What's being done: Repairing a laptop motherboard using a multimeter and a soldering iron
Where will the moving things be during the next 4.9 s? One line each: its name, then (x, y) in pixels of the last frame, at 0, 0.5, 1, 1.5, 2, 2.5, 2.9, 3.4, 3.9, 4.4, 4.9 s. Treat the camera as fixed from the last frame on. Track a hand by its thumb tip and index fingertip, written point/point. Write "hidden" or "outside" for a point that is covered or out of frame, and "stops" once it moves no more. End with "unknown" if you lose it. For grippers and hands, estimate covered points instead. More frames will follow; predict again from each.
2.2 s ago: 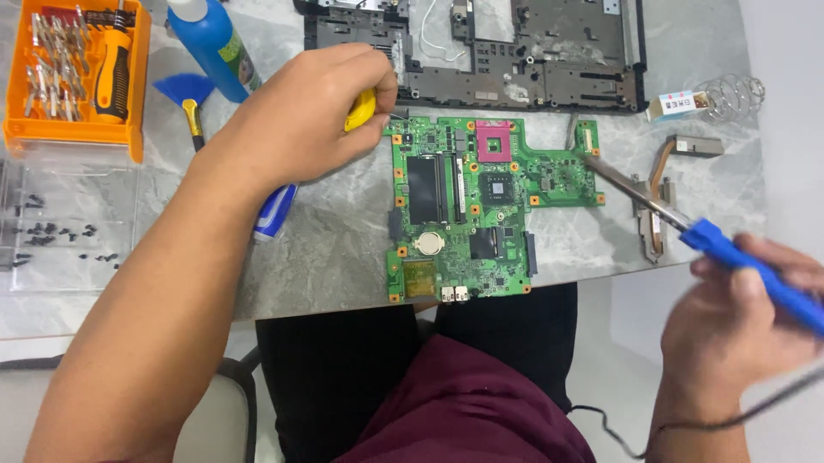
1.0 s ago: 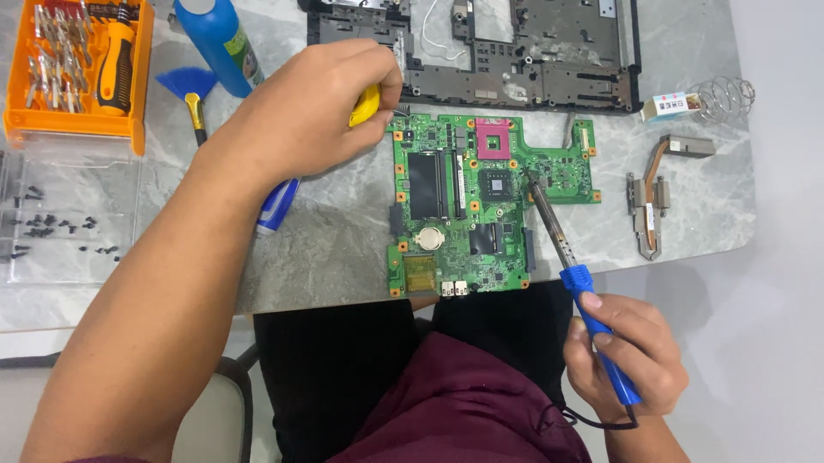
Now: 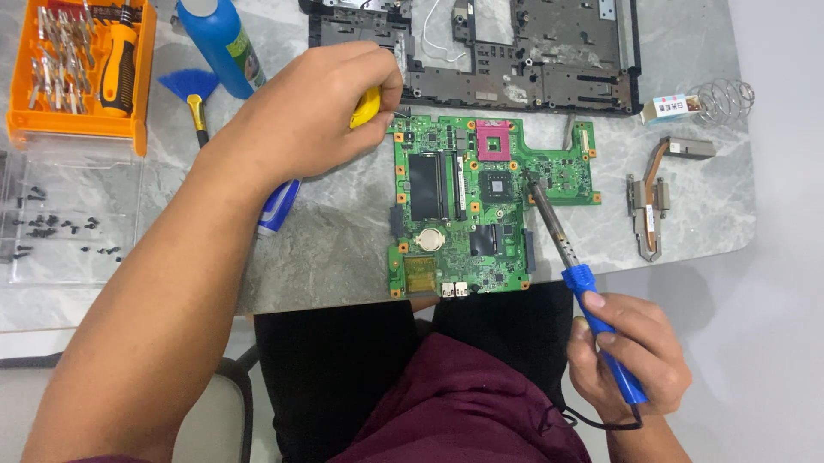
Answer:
blue-handled soldering iron: (579, 279) (585, 286) (595, 283) (698, 198) (681, 160) (683, 159) (674, 159) (677, 161) (678, 164) (664, 165) (658, 163)
right hand: (582, 325)/(608, 343) (588, 329)/(613, 350) (606, 326)/(646, 345) (791, 199)/(753, 201) (754, 134)/(749, 147) (751, 131)/(747, 141) (742, 132)/(741, 147) (747, 135)/(746, 150) (742, 138)/(745, 155) (721, 142)/(723, 157) (714, 138)/(717, 148)

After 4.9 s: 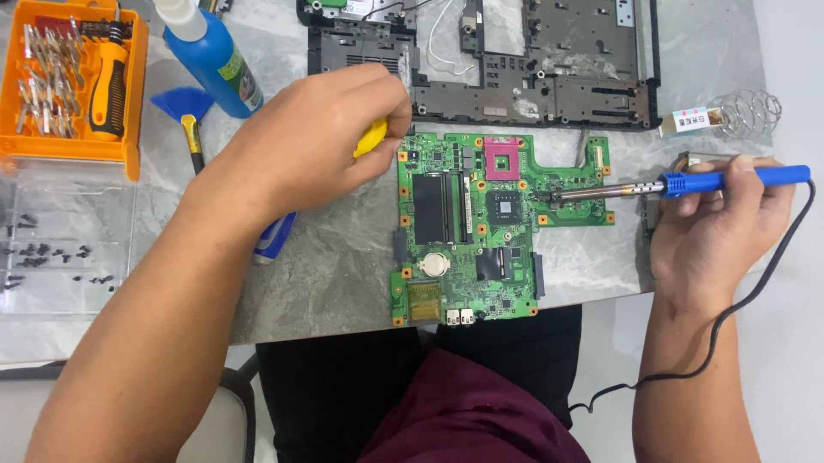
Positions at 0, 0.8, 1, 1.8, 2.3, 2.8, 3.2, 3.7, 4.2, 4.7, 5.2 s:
blue-handled soldering iron: (676, 184) (679, 175) (677, 173) (674, 177) (688, 183) (686, 184) (681, 182) (680, 183) (680, 202) stops
right hand: (738, 160)/(741, 171) (747, 144)/(748, 165) (746, 141)/(748, 165) (749, 150)/(742, 164) (765, 158)/(756, 176) (765, 160)/(756, 175) (759, 155)/(751, 172) (761, 155)/(754, 182) (756, 174)/(759, 195) (764, 179)/(758, 197) (770, 178)/(760, 199)

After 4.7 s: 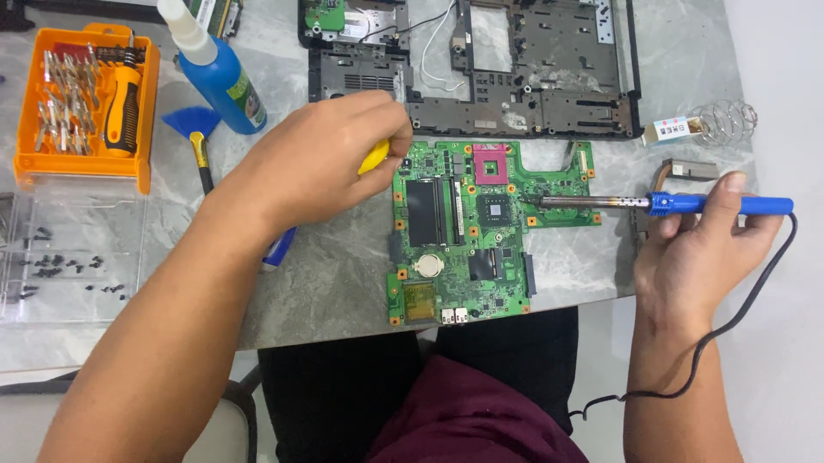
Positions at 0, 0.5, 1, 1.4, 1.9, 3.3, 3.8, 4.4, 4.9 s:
blue-handled soldering iron: (662, 203) (664, 204) (662, 197) (658, 172) (695, 180) (659, 169) (658, 174) (780, 237) (716, 233)
yellow solder wire spool: (375, 157) (374, 156) (375, 156) (375, 158) (376, 159) (375, 159) (372, 157) (315, 83) (381, 285)
left hand: (384, 160)/(388, 156) (384, 160)/(389, 157) (383, 161)/(388, 156) (384, 163)/(388, 158) (386, 165)/(389, 160) (386, 164)/(388, 161) (386, 161)/(388, 158) (379, 83)/(363, 78) (531, 341)/(536, 331)
right hand: (736, 176)/(732, 194) (741, 175)/(734, 196) (738, 169)/(737, 190) (727, 135)/(731, 160) (791, 149)/(772, 175) (727, 137)/(729, 155) (730, 138)/(732, 152) outside (689, 294)/(677, 279)

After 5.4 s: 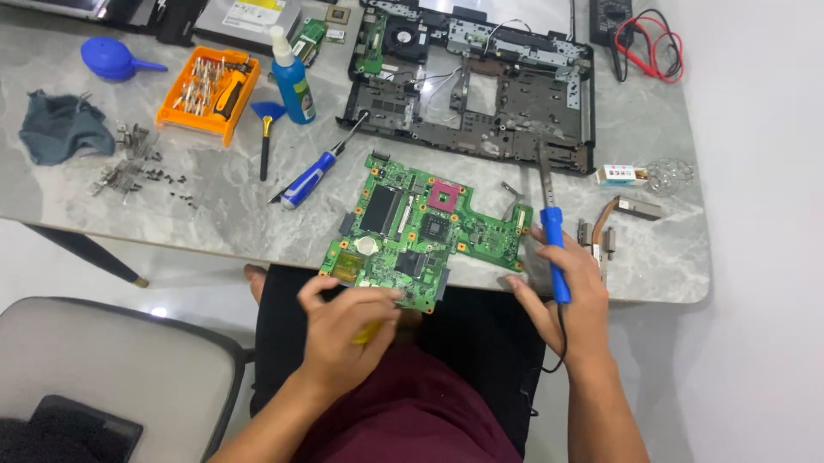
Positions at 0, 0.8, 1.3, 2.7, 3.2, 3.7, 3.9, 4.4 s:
blue-handled soldering iron: (551, 219) (546, 181) (572, 221) (543, 310) (538, 310) (500, 363) (488, 370) (483, 361)
yellow solder wire spool: (367, 332) (387, 337) (374, 323) (350, 290) (335, 296) (358, 288) (366, 285) (388, 278)
green laptop motherboard: (418, 234) (417, 237) (431, 242) (435, 230) stops
left hand: (394, 313)/(394, 317) (411, 322)/(414, 318) (395, 304)/(394, 317) (381, 283)/(357, 227) (371, 294)/(369, 267) (417, 260)/(420, 262) (411, 259)/(416, 260) (406, 257)/(411, 258)
right hand: (508, 278)/(538, 254) (487, 272)/(535, 208) (489, 295)/(560, 245) (469, 349)/(517, 347) (486, 357)/(511, 351) (496, 420)/(494, 394) (486, 426)/(478, 401) (485, 416)/(477, 396)

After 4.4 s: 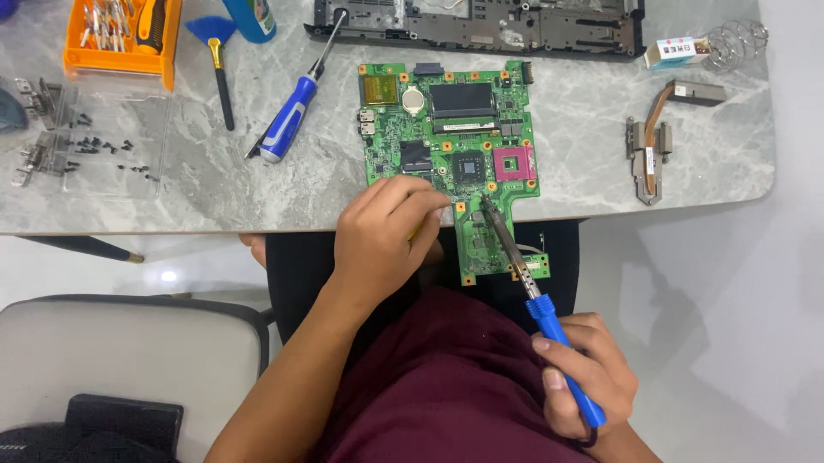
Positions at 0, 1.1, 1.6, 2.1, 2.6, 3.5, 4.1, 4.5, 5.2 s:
blue-handled soldering iron: (542, 309) (585, 285) (581, 280) (581, 278) (578, 280) (588, 274) (618, 278) (623, 275) (629, 269)
right hand: (554, 370)/(539, 347) (634, 333)/(616, 305) (627, 328)/(609, 300) (635, 314)/(616, 291) (637, 316)/(615, 297) (651, 306)/(622, 288) (674, 334)/(656, 299) (654, 341)/(651, 307) (661, 332)/(662, 295)

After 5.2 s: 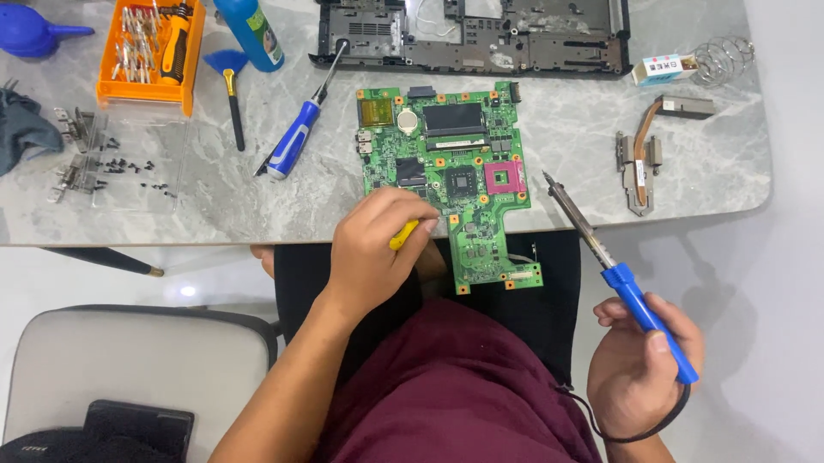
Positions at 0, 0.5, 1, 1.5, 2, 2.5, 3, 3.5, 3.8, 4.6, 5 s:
blue-handled soldering iron: (619, 278) (625, 281) (610, 242) (642, 291) (635, 306) (622, 308) (614, 311) (610, 315) (608, 317) (590, 333) (591, 332)
yellow solder wire spool: (404, 234) (319, 215) (318, 205) (315, 220) (433, 272) (451, 245) (457, 244) (461, 242) stops
left hand: (430, 218)/(433, 217) (352, 196)/(341, 183) (340, 193)/(339, 195) (350, 201)/(350, 203) (456, 261)/(465, 256) (463, 240)/(478, 225) (464, 237)/(484, 212) (462, 230)/(486, 210) stops
right hand: (651, 340)/(652, 303) (624, 342)/(642, 326) (643, 304)/(668, 278) (727, 341)/(716, 310) (725, 353)/(703, 323) (706, 364)/(687, 328) (692, 360)/(671, 327) (678, 374)/(663, 337) (678, 379)/(662, 341) (637, 392)/(621, 359) (641, 382)/(624, 358)

